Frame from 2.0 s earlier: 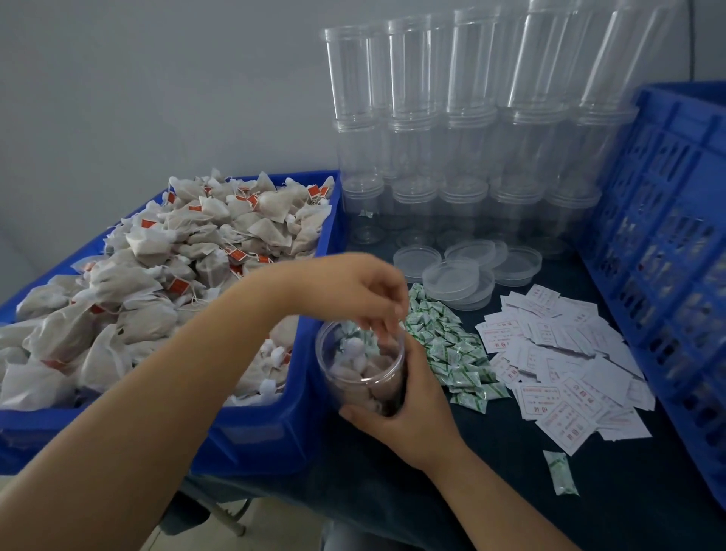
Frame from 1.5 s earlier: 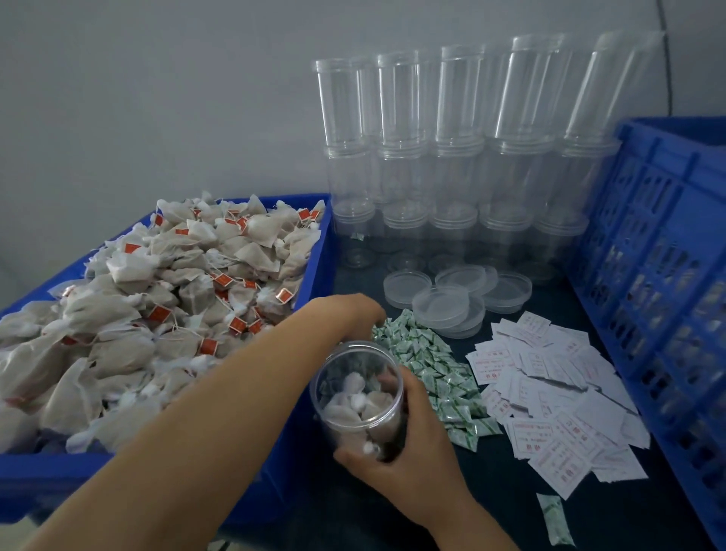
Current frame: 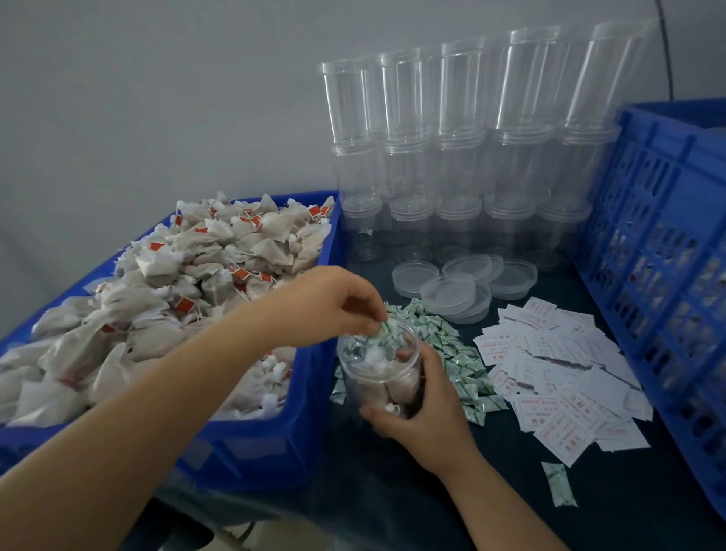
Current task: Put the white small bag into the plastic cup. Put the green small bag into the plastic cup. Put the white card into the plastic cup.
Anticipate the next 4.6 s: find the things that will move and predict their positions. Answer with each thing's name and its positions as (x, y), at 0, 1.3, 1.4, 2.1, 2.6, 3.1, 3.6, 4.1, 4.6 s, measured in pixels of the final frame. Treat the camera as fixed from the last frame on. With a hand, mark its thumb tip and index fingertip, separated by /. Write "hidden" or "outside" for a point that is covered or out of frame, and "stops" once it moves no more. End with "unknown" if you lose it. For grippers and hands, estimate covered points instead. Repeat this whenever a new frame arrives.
clear plastic cup: (381, 373) (463, 385) (493, 394) (531, 401) (534, 402) (529, 401) (523, 405) (531, 407) (538, 412)
small green sachet: (386, 335) (462, 374) (495, 386) (531, 394) (535, 393) (528, 392) (529, 399) hidden hidden
white card with red print: hidden hidden hidden hidden (499, 315) (503, 300) (526, 370) (524, 387) (540, 400)
left hand: (380, 328)/(392, 324) (449, 283)/(450, 285) (469, 308)/(462, 305) (480, 352)/(484, 347) (489, 307)/(483, 310) (493, 295)/(492, 298) (516, 349)/(520, 351) (522, 366)/(511, 363) (556, 355)/(489, 273)
right hand: (361, 417)/(398, 337) (438, 428)/(477, 344) (465, 442)/(507, 353) (491, 452)/(552, 367) (498, 449)/(558, 369) (492, 454)/(550, 368) (489, 449)/(531, 372) (493, 449)/(550, 367) (515, 433)/(557, 306)

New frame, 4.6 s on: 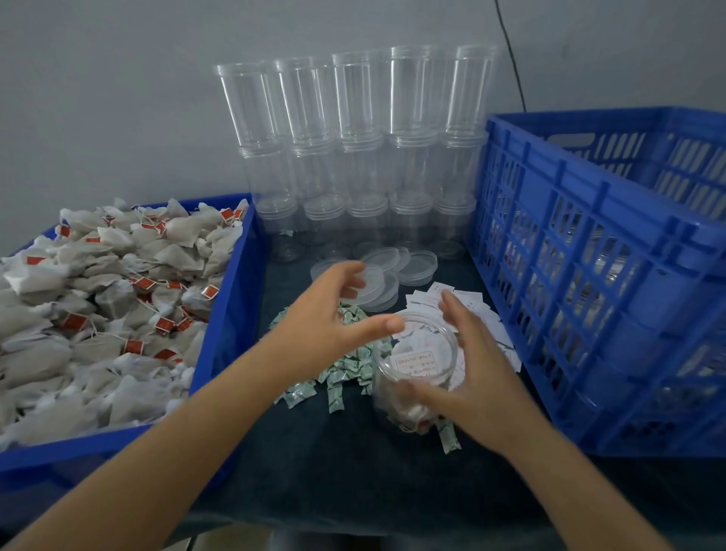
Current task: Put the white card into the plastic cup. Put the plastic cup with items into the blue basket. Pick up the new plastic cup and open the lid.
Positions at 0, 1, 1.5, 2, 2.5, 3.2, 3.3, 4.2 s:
clear plastic cup: (414, 373) (585, 25) outside outside hidden hidden hidden hidden
white card with red print: (415, 362) (601, 8) outside hidden hidden hidden hidden hidden
left hand: (411, 320)/(375, 261) (448, 248)/(410, 186) (452, 261)/(439, 224) (458, 269)/(450, 240) (460, 278)/(455, 253) (449, 262)/(444, 237) (429, 257)/(422, 233) (311, 244)/(308, 223)
right hand: (392, 392)/(430, 284) outside (713, 207)/outside outside outside (586, 81)/(573, 92) (513, 84)/(509, 90) (377, 69)/(413, 41)

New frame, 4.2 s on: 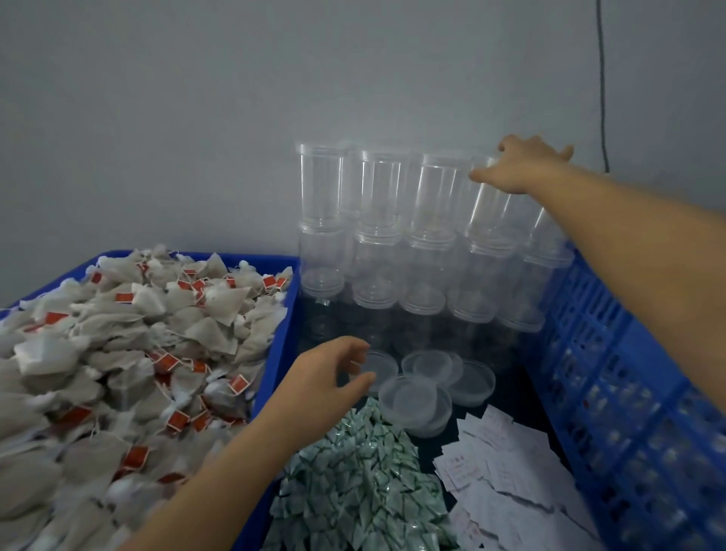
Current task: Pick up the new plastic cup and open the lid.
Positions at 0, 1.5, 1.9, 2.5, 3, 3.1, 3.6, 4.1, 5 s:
clear plastic cup: (497, 204) (376, 435) (381, 434) (367, 457) (375, 405) (377, 408) (374, 428) (351, 394) (377, 438)
clear plastic lid: (513, 166) (405, 432) (421, 406) (434, 410) (441, 423) (443, 426) (481, 376) (428, 376) (406, 426)
left hand: (374, 368)/(372, 337) (357, 478)/(378, 377) (400, 498)/(389, 394) (357, 441)/(422, 447) (364, 461)/(410, 395) (364, 460)/(413, 397) (399, 474)/(359, 363) (378, 424)/(321, 347) (391, 497)/(358, 384)
right hand: (466, 173)/(505, 150) (376, 377)/(369, 412) (402, 410)/(371, 362) (443, 457)/(375, 352) (428, 377)/(411, 401) (425, 392)/(409, 407) (485, 386)/(457, 330) (401, 379)/(437, 351) (367, 467)/(384, 383)

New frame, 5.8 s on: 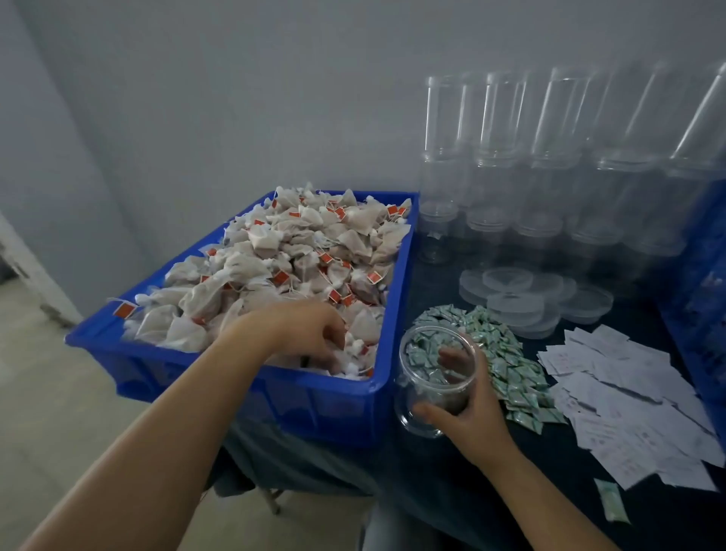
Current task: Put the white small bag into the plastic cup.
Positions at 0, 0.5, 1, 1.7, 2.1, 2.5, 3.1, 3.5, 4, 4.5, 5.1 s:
small white tea bag with red tag: hidden (380, 295) (437, 342) (436, 392) (438, 397) (436, 401) (438, 400) (439, 399) (438, 397) (439, 399) hidden
small white tea bag with red tag: hidden hidden hidden hidden hidden hidden hidden (332, 324) (366, 291) (440, 353) (443, 394)
left hand: (342, 367)/(343, 354) (392, 293)/(400, 283) (449, 337)/(451, 330) (448, 367)/(447, 368) (441, 356)/(443, 357) (357, 328)/(364, 319) (329, 330)/(324, 318) (331, 319)/(333, 311) (371, 282)/(375, 282) (449, 341)/(449, 338) (436, 350)/(438, 354)

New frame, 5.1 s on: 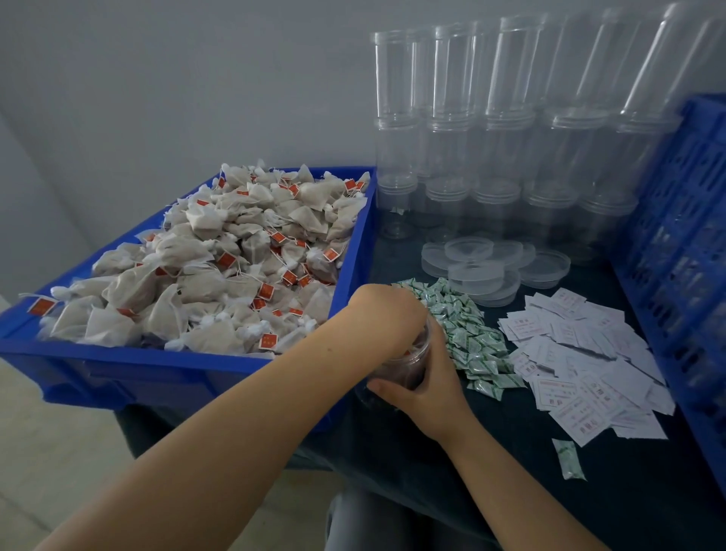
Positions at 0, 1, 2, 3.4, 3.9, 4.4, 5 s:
clear plastic cup: (397, 361) (387, 354) (387, 356) (392, 356) (390, 360) (387, 357) (383, 356)
small white tea bag with red tag: (399, 368) (378, 376) (379, 377) (386, 375) (382, 379) (379, 378) (375, 378)
small white tea bag with red tag: hidden hidden (304, 306) (390, 340) (399, 360) (390, 352) (383, 358)
left hand: (391, 323)/(393, 327) (310, 318)/(306, 306) (316, 292)/(311, 287) (389, 312)/(393, 312) (392, 344)/(399, 345) (402, 337)/(409, 335) (292, 306)/(301, 292)

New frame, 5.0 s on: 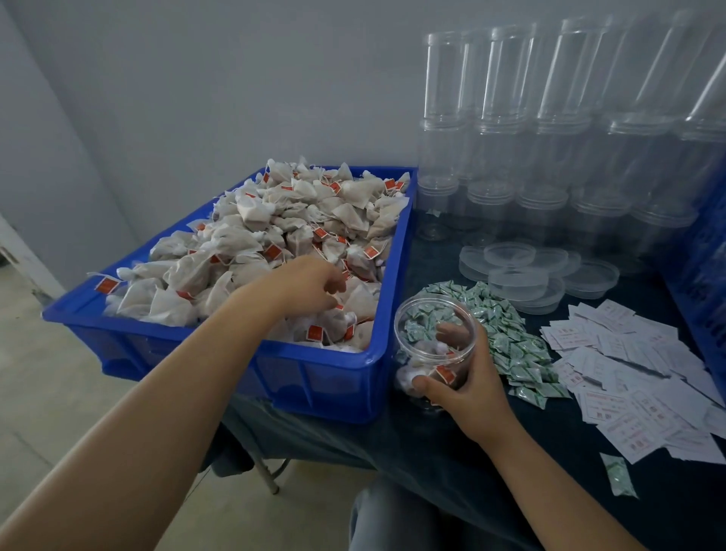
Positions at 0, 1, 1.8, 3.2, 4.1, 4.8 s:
small white tea bag with red tag: hidden (349, 300) (435, 304) (438, 359) (432, 353) (432, 353)
left hand: (336, 300)/(344, 286) (345, 296)/(342, 294) (433, 299)/(447, 284) (365, 393)/(375, 335) (302, 321)/(304, 316) (306, 319)/(317, 315)

